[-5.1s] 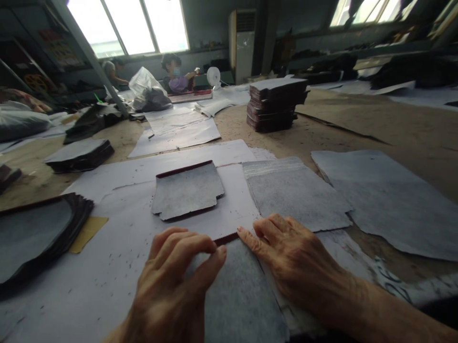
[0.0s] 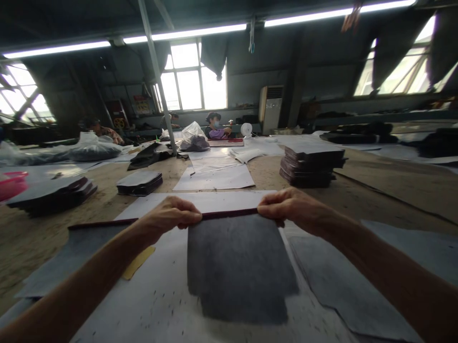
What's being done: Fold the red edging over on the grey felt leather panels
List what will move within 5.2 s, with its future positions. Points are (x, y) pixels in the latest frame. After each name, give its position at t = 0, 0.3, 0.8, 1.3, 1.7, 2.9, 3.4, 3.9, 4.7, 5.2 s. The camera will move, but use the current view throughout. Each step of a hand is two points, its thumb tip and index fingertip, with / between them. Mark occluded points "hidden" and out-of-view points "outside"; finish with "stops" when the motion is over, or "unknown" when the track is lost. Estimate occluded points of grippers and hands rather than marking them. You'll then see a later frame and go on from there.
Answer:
grey felt leather panel with red edging: (238, 262) (229, 240) stops
grey felt leather panel with red edging: (351, 286) (351, 286) (351, 286) (351, 286) (347, 278) hidden outside outside outside outside
left hand: (201, 219)/(200, 228) (207, 213)/(209, 216) (205, 213)/(207, 213) (200, 209)/(201, 200) (253, 253)/(260, 245) (311, 269)/(313, 258) (291, 265)/(277, 286) (242, 301)/(250, 278) (235, 297)/(250, 300) (234, 313)/(252, 309)
right hand: (258, 214)/(262, 223) (247, 211)/(246, 214) (246, 209)/(246, 209) (277, 222)/(274, 221) outside/(346, 306) unknown

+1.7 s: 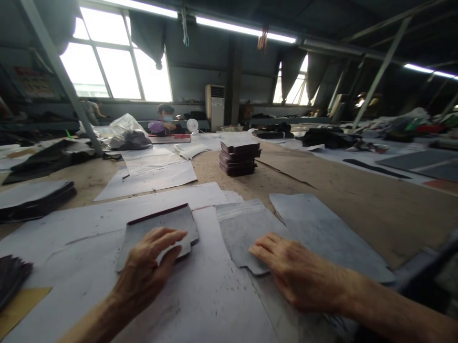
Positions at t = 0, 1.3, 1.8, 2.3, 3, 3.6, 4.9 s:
grey felt leather panel with red edging: (256, 238) hidden (220, 315) outside outside outside outside
left hand: (179, 245)/(187, 235) (232, 240)/(235, 231) (209, 244)/(204, 265) (169, 295)/(180, 269) (159, 295)/(175, 291) (155, 312)/(176, 298) (194, 289)/(210, 280)

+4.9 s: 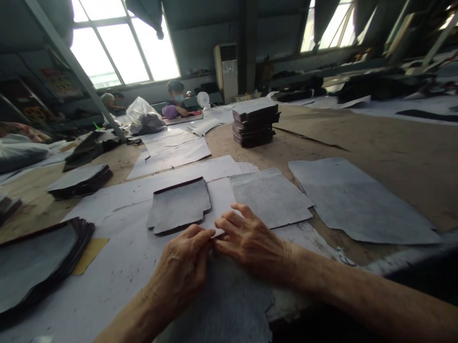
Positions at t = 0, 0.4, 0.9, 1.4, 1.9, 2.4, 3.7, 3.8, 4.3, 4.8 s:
grey felt leather panel with red edging: (218, 300) (221, 289) (222, 291) (223, 289) (223, 292) (220, 295) (203, 291) (203, 295) (205, 291) (205, 288)
left hand: (212, 242)/(225, 236) (215, 240)/(230, 233) (213, 243)/(234, 232) (211, 247)/(236, 230) (212, 255)/(238, 231) (179, 252)/(191, 232) (149, 272)/(172, 251) (151, 288)/(171, 263) (156, 302)/(172, 271) (157, 301)/(172, 270)
right hand: (221, 241)/(214, 241) (257, 235)/(241, 232) (256, 241)/(244, 238) (256, 239)/(242, 236) (259, 229)/(242, 224) (256, 232)/(235, 230) (200, 259)/(178, 258) (201, 258)/(177, 255) (203, 257)/(168, 255) (206, 260)/(168, 259)

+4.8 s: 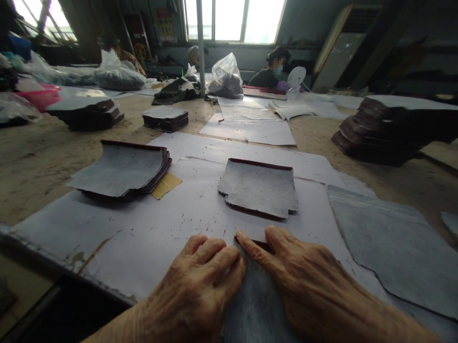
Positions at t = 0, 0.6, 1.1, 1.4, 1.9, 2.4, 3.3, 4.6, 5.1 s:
grey felt leather panel with red edging: (276, 305) (286, 315) (272, 307) (276, 294) (276, 223) (256, 191) (258, 188) stops
grey felt leather panel with red edging: (399, 250) (399, 250) (399, 250) (399, 250) (399, 250) (399, 250) (399, 250) (385, 239) outside
left hand: (234, 289)/(251, 262) (226, 287)/(255, 271) (255, 256)/(271, 250) (244, 254)/(250, 253) (252, 158)/(243, 172) (241, 156)/(242, 159) (237, 151)/(235, 141) unknown
right hand: (286, 274)/(238, 241) (300, 249)/(276, 239) (304, 259)/(294, 268) (331, 259)/(327, 276) (328, 170)/(323, 183) (289, 165)/(287, 169) (358, 213)/(346, 206) (391, 285)/(383, 264) outside

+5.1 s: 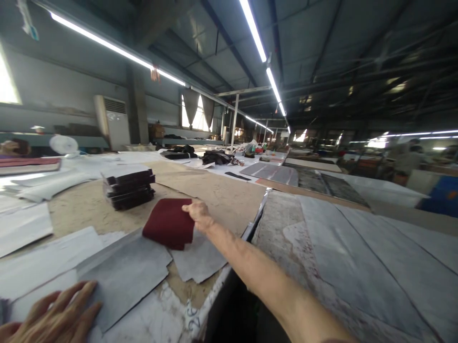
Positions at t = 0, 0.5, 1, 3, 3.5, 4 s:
grey felt leather panel with red edging: (170, 224) (142, 235) outside hidden hidden outside
right hand: (177, 200)/(179, 201) (140, 255)/(143, 267) unknown

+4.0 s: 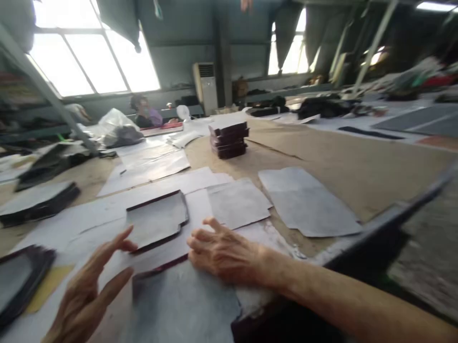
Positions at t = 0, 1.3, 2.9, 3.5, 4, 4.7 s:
grey felt leather panel with red edging: (185, 305) (194, 303) (179, 312) (166, 315) (168, 311) (161, 310)
right hand: (200, 259)/(199, 258) (226, 250)/(214, 246) (220, 225)/(210, 224) (166, 275)/(157, 281) (166, 274)/(152, 282) (163, 273)/(136, 276)

